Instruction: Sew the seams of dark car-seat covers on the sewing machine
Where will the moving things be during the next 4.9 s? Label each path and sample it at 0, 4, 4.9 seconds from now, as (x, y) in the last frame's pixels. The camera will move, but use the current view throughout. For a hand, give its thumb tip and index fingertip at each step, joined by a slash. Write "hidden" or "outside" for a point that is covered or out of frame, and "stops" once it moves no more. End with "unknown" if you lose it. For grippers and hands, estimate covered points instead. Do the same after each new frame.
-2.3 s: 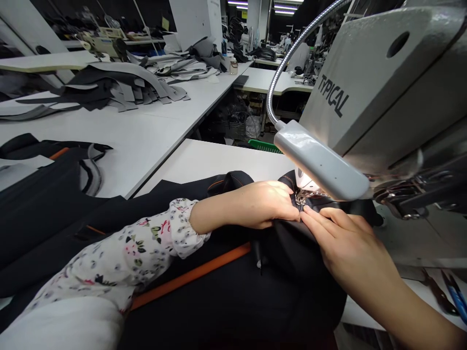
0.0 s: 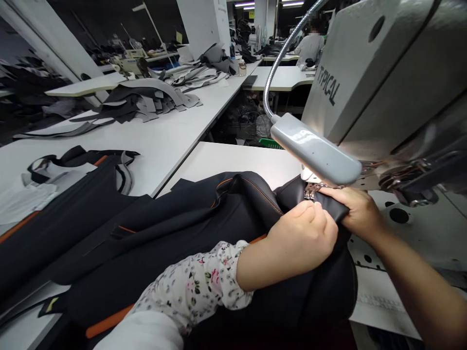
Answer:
dark car-seat cover with orange stripe: (237, 253) (249, 239) (243, 243)
left hand: (325, 227)/(327, 216) (317, 240)/(316, 219) (306, 232)/(317, 221)

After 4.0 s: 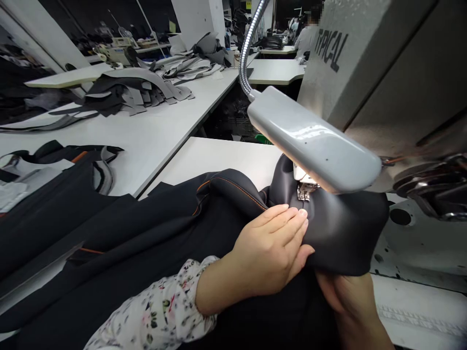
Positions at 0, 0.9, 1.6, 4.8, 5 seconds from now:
dark car-seat cover with orange stripe: (233, 248) (226, 253) (223, 252) (223, 239) (245, 216)
left hand: (312, 250)/(311, 224) (300, 240)/(312, 227) (304, 230)/(316, 220) unknown

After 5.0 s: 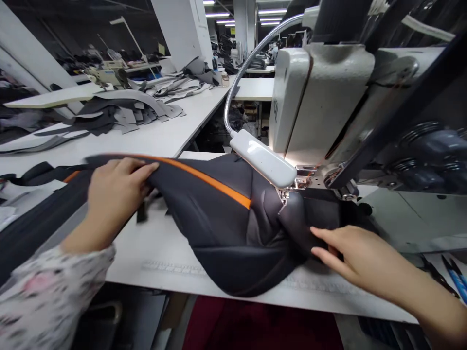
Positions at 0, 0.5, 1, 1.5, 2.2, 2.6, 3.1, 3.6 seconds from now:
dark car-seat cover with orange stripe: (237, 219) (279, 233) (285, 238) (279, 231) (281, 232) stops
right hand: (319, 245)/(312, 232) (292, 243)/(277, 233) (282, 216)/(288, 224) (299, 212)/(295, 208) (305, 222)/(297, 213) (308, 202)/(303, 203) (307, 201)/(300, 199) (307, 198)/(300, 196)

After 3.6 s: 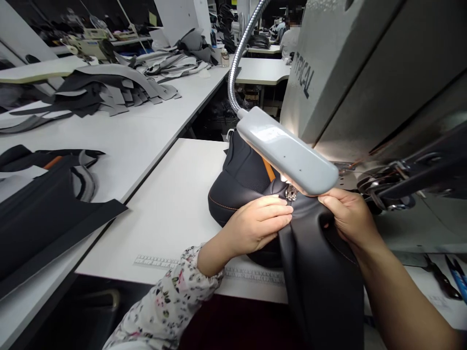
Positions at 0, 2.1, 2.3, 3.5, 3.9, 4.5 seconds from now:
dark car-seat cover with orange stripe: (292, 233) (285, 223) (281, 224) (283, 228) (289, 228) (280, 224)
blue thread snips: (458, 277) hidden (448, 260) (368, 242) (351, 229) (384, 243)
left hand: (283, 227)/(296, 222) (335, 237)/(327, 206) (334, 238)/(326, 206) (320, 244)/(332, 209) (321, 252)/(344, 225) (326, 273)/(333, 273)

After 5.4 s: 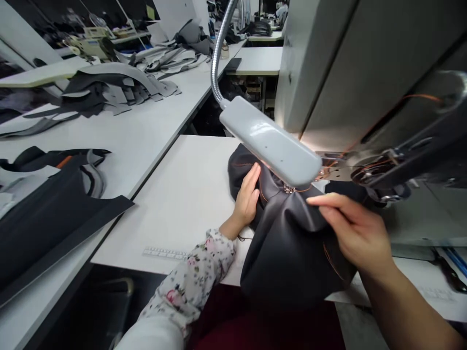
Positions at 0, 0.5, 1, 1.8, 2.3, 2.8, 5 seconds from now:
dark car-seat cover with orange stripe: (292, 233) (299, 238) (297, 235) (307, 231) (300, 229) (293, 227) (295, 227)
left hand: (258, 191)/(260, 169) (278, 237)/(293, 228) (272, 227)/(277, 230) (277, 216)/(282, 221) (260, 236)/(270, 225) unknown
right hand: (325, 202)/(314, 195) (337, 204)/(322, 187) (317, 222)/(294, 219) (319, 204)/(303, 199) unknown

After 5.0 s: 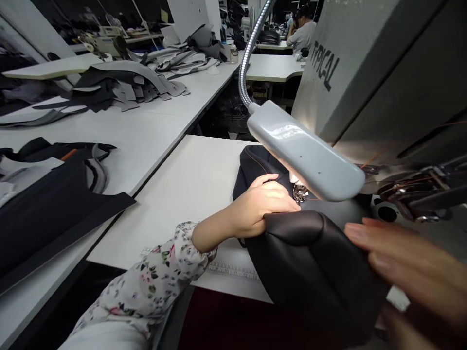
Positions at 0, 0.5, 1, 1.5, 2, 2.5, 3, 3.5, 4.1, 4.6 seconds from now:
dark car-seat cover with orange stripe: (306, 238) (297, 231) (306, 240) (301, 235) (299, 232) (298, 230) (294, 226) (299, 227) (299, 222) (298, 220)
left hand: (285, 216)/(302, 223) (273, 281)/(281, 283) (289, 251)/(301, 232) (277, 248)/(297, 236) (272, 240)/(296, 232) (271, 216)/(297, 221) (275, 205)/(294, 214) (283, 264)/(291, 255) (292, 261)/(300, 234) (291, 251)/(304, 239)
right hand: (361, 281)/(366, 254) (331, 304)/(307, 303) (347, 254)/(327, 253) (347, 257)/(315, 253) (345, 242)/(319, 238) (337, 216)/(321, 219) (350, 223)/(339, 215) (342, 274)/(322, 269) (300, 285)/(299, 246) (301, 273)/(284, 255)

